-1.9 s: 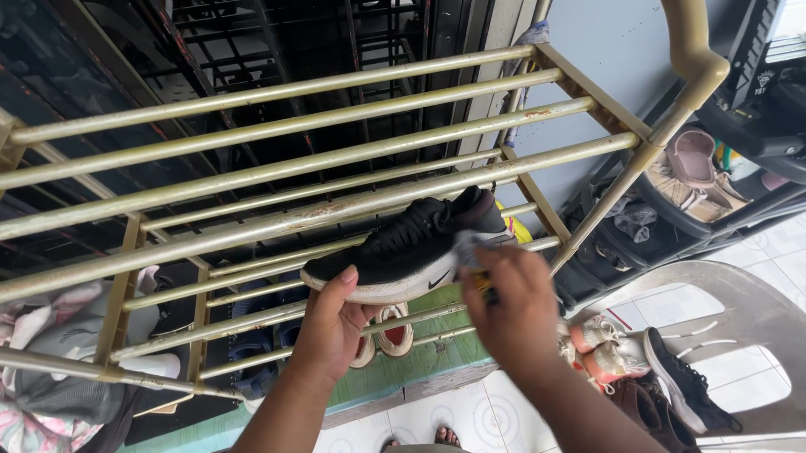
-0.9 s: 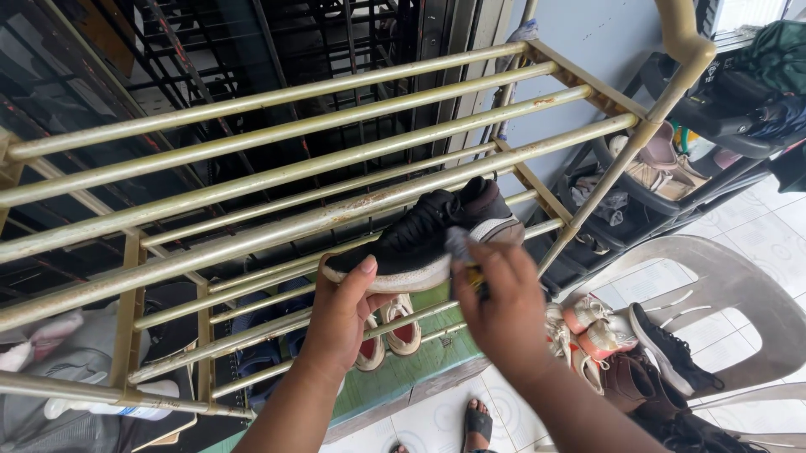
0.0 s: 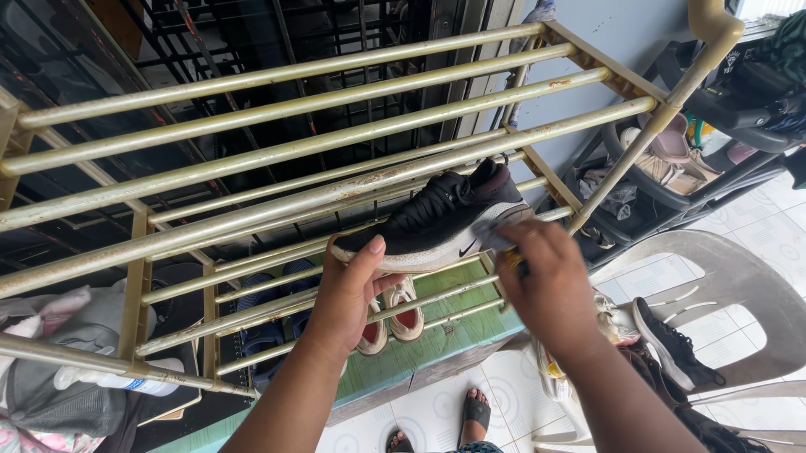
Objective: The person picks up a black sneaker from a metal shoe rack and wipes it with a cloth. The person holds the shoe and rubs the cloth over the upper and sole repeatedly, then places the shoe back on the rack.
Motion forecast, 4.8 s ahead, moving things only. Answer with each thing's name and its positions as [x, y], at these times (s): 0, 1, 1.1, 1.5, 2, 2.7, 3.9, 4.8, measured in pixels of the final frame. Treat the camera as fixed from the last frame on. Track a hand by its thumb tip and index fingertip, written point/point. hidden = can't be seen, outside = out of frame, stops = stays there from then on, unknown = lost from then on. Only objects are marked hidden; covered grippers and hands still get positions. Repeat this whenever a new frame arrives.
black sneaker with white sole: [435, 223] [439, 223] [442, 222] [440, 223] [436, 225] [437, 225] [425, 215] [417, 213]
blue, grey and yellow cloth: [502, 248] [554, 240] [563, 236] [504, 249] [525, 228] [475, 267] [459, 252] [378, 283]
left hand: [378, 241]/[381, 233] [376, 243]/[385, 231] [378, 244]/[386, 231] [379, 245]/[385, 232] [378, 249]/[379, 229] [377, 245]/[371, 229] [366, 253]/[370, 246] [359, 251]/[365, 247]
right hand: [494, 263]/[502, 237] [538, 247]/[562, 208] [553, 233]/[580, 204] [487, 262]/[497, 239] [508, 238]/[520, 216] [464, 269]/[483, 247] [439, 250]/[462, 229] [372, 292]/[379, 268]

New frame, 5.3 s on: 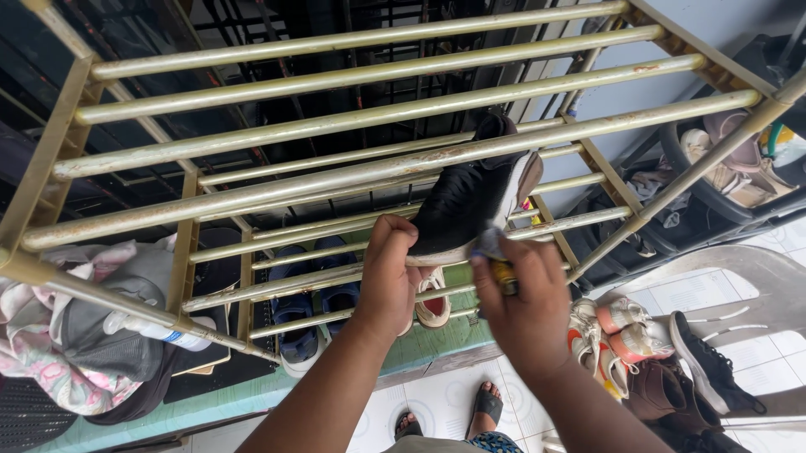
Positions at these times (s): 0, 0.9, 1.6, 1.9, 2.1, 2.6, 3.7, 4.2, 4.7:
black sneaker with white sole: [469, 204] [477, 213] [486, 226] [482, 228] [483, 226] [482, 225] [480, 221] [477, 224] [480, 228]
blue, grey and yellow cloth: [495, 263] [507, 265] [531, 260] [586, 217] [552, 223] [546, 248] [567, 240] [574, 230] [601, 221]
left hand: [409, 234]/[411, 228] [398, 238]/[408, 229] [398, 242]/[412, 234] [400, 243]/[412, 233] [401, 242]/[414, 232] [399, 242]/[412, 232] [397, 234]/[410, 229] [398, 239]/[411, 232] [394, 241]/[408, 236]
right hand: [479, 258]/[501, 241] [493, 257]/[516, 245] [511, 261]/[534, 243] [572, 214]/[596, 201] [529, 229]/[549, 213] [521, 254]/[538, 232] [543, 240]/[565, 229] [555, 227]/[577, 213] [586, 211]/[598, 196]

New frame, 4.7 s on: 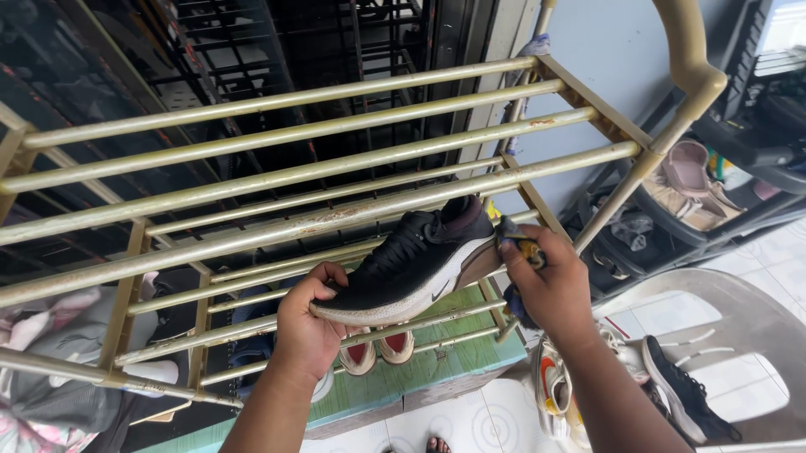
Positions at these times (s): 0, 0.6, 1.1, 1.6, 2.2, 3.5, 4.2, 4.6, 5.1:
black sneaker with white sole: [409, 268] [410, 270] [408, 268] [408, 265] [407, 260] [403, 261] [409, 254] stops
blue, grey and yellow cloth: [521, 255] [510, 261] [482, 272] [473, 275] [489, 264] [451, 294] [438, 310] [433, 308] [439, 292]
right hand: [506, 247]/[518, 231] [499, 258]/[510, 239] [467, 281]/[472, 257] [457, 286]/[463, 264] [472, 275]/[483, 253] [441, 294]/[453, 274] [421, 319]/[430, 296] [416, 311]/[428, 290] [421, 300]/[431, 276]

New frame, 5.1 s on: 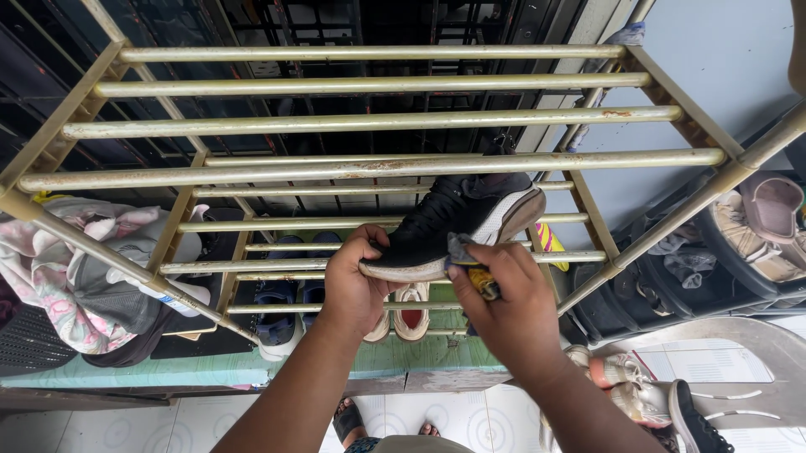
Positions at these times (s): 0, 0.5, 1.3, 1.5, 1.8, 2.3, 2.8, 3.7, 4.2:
black sneaker with white sole: [453, 224] [450, 222] [454, 219] [450, 225] [452, 232] [460, 225] [465, 213] [437, 213] [439, 212]
blue, grey and yellow cloth: [474, 268] [490, 255] [478, 257] [538, 212] [512, 245] [471, 282] [472, 295] [456, 312] [459, 305]
left hand: [370, 249]/[385, 241] [373, 245]/[387, 238] [373, 244]/[387, 237] [372, 247]/[385, 240] [371, 248]/[383, 241] [378, 254]/[388, 241] [401, 255]/[404, 245] [413, 274]/[416, 268] [417, 280]/[420, 276]
right hand: [453, 272]/[469, 250] [468, 253]/[484, 236] [456, 267]/[468, 246] [513, 215]/[530, 202] [503, 240]/[515, 223] [457, 282]/[473, 260] [450, 295]/[475, 274] [435, 307]/[463, 288] [430, 311]/[460, 286]

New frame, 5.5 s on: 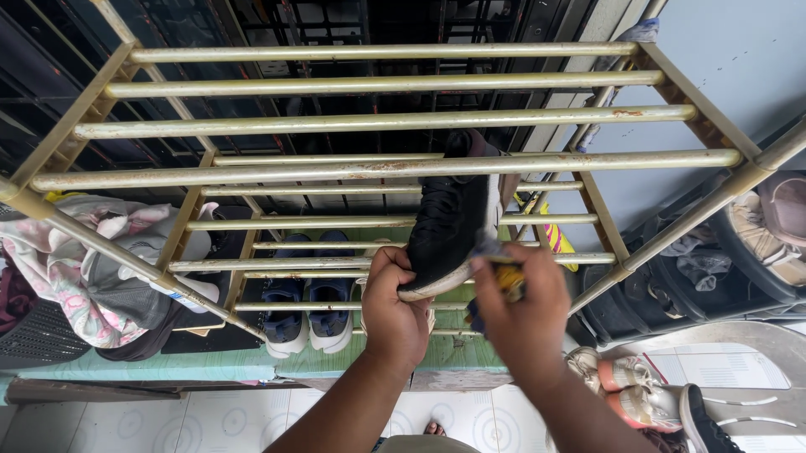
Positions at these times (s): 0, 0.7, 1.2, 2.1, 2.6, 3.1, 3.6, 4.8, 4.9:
black sneaker with white sole: [453, 220] [460, 213] [461, 224] [466, 227] [462, 234] stops
blue, grey and yellow cloth: [496, 276] [449, 301] [507, 273] [486, 291] [529, 245] [550, 233] [574, 236] [530, 235] [504, 262]
left hand: [405, 271]/[407, 263] [414, 271]/[414, 270] [396, 268]/[399, 260] [390, 261]/[394, 253] [381, 261]/[389, 258] stops
right hand: [479, 261]/[506, 253] [433, 297]/[462, 281] [489, 257]/[514, 251] [465, 286]/[491, 273] [511, 236]/[537, 228] [534, 221]/[558, 215] [558, 226]/[583, 222] [519, 232]/[535, 217] [486, 258]/[500, 241]

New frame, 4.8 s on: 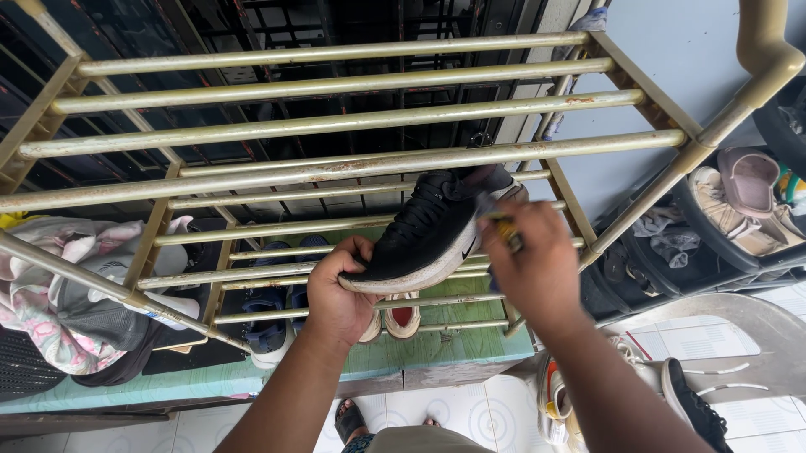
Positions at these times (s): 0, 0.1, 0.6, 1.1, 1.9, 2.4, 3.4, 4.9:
black sneaker with white sole: [431, 232] [432, 231] [435, 215] [422, 209] [417, 209] [404, 212] [397, 228] [393, 242]
blue, grey and yellow cloth: [499, 224] [475, 253] [440, 282] [480, 270] [475, 287] [480, 289] [513, 292] [505, 271]
left hand: [353, 262]/[363, 257] [353, 260]/[362, 254] [360, 252]/[368, 244] [382, 233]/[367, 221] [384, 221]/[397, 217] [431, 235]/[445, 228] [381, 244]/[378, 225] [364, 244]/[372, 229]
right hand: [487, 222]/[503, 206] [457, 250]/[470, 232] [425, 277]/[440, 260] [464, 253]/[477, 232] [474, 261]/[474, 246] [463, 278]/[485, 264] [511, 255]/[501, 239] [489, 256]/[514, 251]

